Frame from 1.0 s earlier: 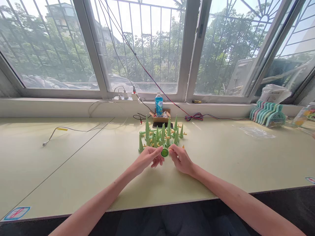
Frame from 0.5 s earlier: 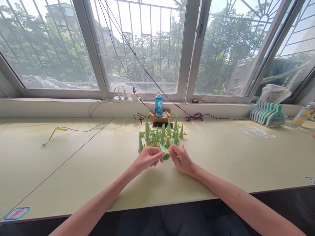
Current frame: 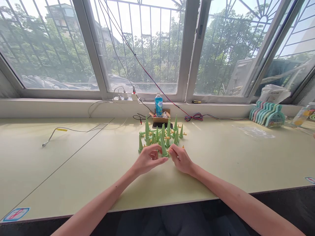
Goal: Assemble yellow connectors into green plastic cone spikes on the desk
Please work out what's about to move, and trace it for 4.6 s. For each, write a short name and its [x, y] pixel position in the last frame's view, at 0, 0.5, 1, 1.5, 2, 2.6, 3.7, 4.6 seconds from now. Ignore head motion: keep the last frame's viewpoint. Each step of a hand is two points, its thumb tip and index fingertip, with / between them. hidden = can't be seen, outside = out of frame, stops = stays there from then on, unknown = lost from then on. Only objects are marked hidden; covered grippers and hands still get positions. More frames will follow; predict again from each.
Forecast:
green plastic cone spike: [164, 150] [164, 149] [164, 151] [166, 158] [164, 152] stops
left hand: [167, 158]/[162, 156] [166, 153]/[163, 147] [164, 147]/[163, 163] [168, 155]/[159, 157] [168, 156]/[164, 152] [161, 143]/[162, 162] [166, 152]/[159, 161] [168, 159]/[161, 159]

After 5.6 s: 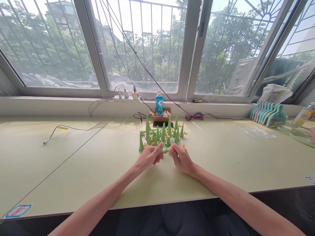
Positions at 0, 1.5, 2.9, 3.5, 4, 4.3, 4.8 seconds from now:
left hand: [163, 144]/[161, 161] [168, 155]/[163, 149] [166, 153]/[159, 161] [169, 160]/[163, 163] [168, 159]/[171, 151] [166, 155]/[170, 146] [165, 145]/[166, 160]

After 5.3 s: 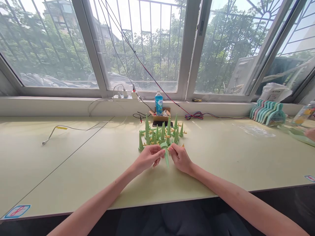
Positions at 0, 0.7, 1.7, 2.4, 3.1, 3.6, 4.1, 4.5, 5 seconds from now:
green plastic cone spike: [166, 155] [166, 156] [163, 160] [163, 163] stops
yellow connector: [169, 149] [168, 150] [167, 154] [166, 157] stops
left hand: [166, 150]/[161, 158] [167, 151]/[157, 156] [166, 154]/[162, 151] [163, 152]/[162, 150] [165, 153]/[166, 154] stops
right hand: [169, 148]/[173, 155] [169, 146]/[172, 155] [174, 139]/[174, 148] [178, 135]/[181, 144] [177, 146]/[179, 147] [178, 147]/[179, 147] [177, 147]/[179, 149] [178, 144]/[180, 148] [169, 147]/[170, 151]

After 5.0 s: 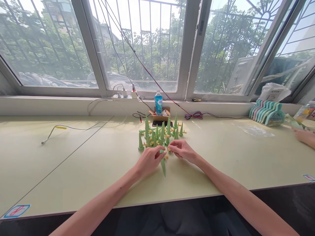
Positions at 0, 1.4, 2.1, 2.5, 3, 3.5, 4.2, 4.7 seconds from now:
yellow connector: [166, 158] [166, 157] [166, 157] [166, 158] [166, 157] [166, 152] stops
left hand: [165, 152]/[166, 152] [164, 151]/[165, 155] [162, 148]/[163, 151] [164, 152]/[162, 151] [164, 153]/[161, 153] [163, 150]/[158, 152] stops

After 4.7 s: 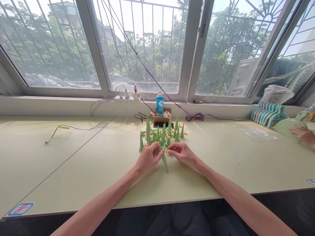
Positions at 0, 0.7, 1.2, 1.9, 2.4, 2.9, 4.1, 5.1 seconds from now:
left hand: [164, 150]/[159, 153] [164, 150]/[161, 151] [164, 150]/[161, 151] [163, 149]/[161, 150] [164, 150]/[161, 150] [164, 150]/[162, 149] [167, 154]/[164, 147] [166, 153]/[164, 146]
right hand: [167, 152]/[167, 152] [168, 148]/[173, 157] [168, 151]/[169, 152] [167, 152]/[168, 154] [167, 152]/[169, 155] [167, 151]/[169, 155] [169, 147]/[172, 157] [167, 150]/[171, 154]

